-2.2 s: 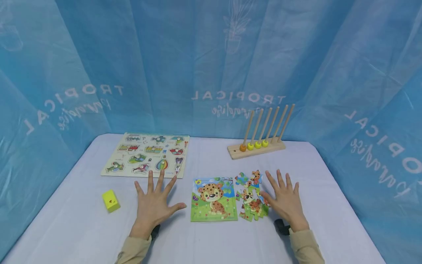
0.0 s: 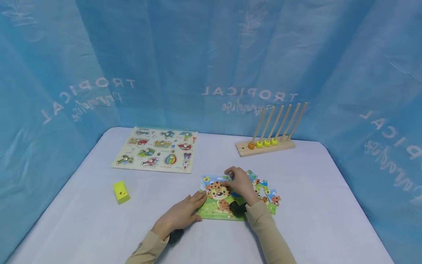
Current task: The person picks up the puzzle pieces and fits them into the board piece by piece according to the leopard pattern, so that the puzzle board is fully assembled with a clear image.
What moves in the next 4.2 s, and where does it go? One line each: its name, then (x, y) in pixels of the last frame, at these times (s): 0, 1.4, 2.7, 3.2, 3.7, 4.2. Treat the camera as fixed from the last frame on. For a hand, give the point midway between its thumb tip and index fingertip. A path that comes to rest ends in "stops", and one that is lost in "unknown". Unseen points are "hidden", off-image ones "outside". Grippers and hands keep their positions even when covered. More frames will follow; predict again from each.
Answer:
tree branch corner puzzle piece: (251, 176) (238, 181) (233, 182) stops
right hand: (218, 178) (231, 179) (227, 181) (248, 176) (260, 183) (254, 178)

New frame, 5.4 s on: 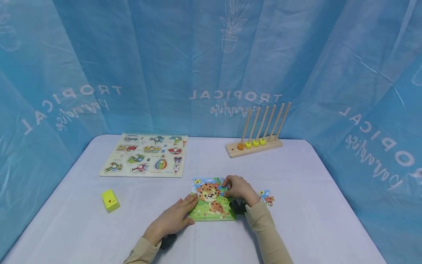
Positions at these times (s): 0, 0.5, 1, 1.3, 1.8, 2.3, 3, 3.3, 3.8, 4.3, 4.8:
leopard face puzzle piece: (246, 194) (246, 194) (246, 194) (246, 194) (247, 189) (216, 191) (214, 195) stops
leopard cheek edge puzzle piece: (241, 193) (241, 193) (241, 193) (241, 193) (241, 193) (241, 193) (241, 193) (241, 193) (240, 191) (241, 179) (205, 192)
right hand: (218, 191) (219, 192) (231, 186) (246, 189) (245, 189) (217, 186) (209, 192) (211, 190) (232, 187) (234, 180) (203, 193)

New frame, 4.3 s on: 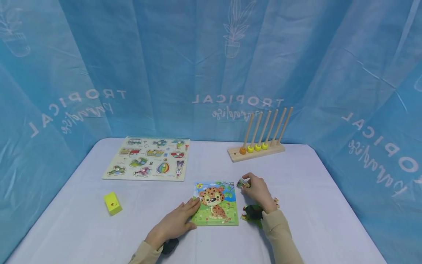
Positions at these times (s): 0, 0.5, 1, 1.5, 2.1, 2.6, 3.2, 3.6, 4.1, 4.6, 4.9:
leopard cheek edge puzzle piece: (243, 183) (207, 196) (205, 199) stops
sky and ear corner puzzle piece: (276, 202) (276, 202) (276, 202) (276, 202) (276, 202) (255, 186) (242, 180) (241, 183) (218, 181) (202, 188) (202, 187)
right hand: (236, 184) (206, 196) (203, 195) (204, 189) (266, 193) (253, 186) (239, 178) (238, 182) (213, 178) (198, 186) (198, 184)

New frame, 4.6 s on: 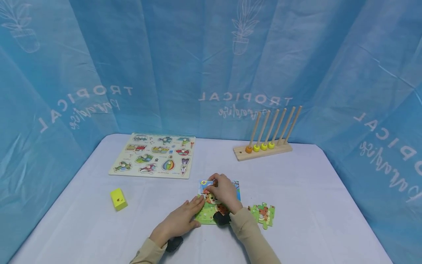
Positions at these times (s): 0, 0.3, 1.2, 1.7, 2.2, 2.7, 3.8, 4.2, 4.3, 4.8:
grass and tail corner puzzle piece: (254, 212) (254, 212) (254, 212) (254, 213) (238, 212) (234, 213) stops
leopard body puzzle piece: (264, 213) (264, 213) (264, 213) (264, 213) (264, 213) (264, 213) (264, 213) (269, 219) stops
right hand: (203, 184) (203, 182) (249, 200) (248, 210) (235, 209) (229, 208) (233, 206) (260, 207) (266, 209) (269, 217)

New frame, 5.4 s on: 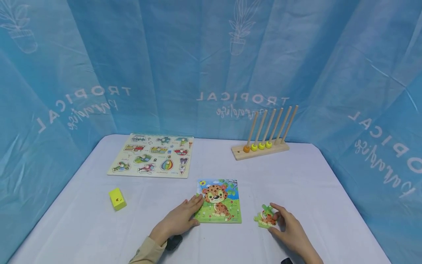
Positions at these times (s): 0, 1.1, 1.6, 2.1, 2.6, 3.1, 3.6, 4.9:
leopard body puzzle piece: (266, 217) (221, 211) stops
green grass corner puzzle piece: (265, 223) (265, 223) (265, 223) (265, 223) (265, 223) (265, 223) (265, 223) (274, 214)
right hand: (264, 215) (219, 208) (212, 208) (214, 208) (216, 207) (216, 207) (215, 208) (270, 209)

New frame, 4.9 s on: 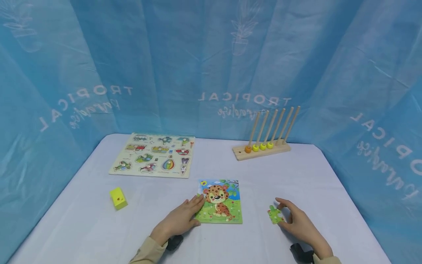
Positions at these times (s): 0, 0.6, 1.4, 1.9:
green grass corner puzzle piece: (276, 215) (246, 200) (239, 199) (207, 209)
right hand: (271, 210) (240, 193) (234, 193) (202, 204)

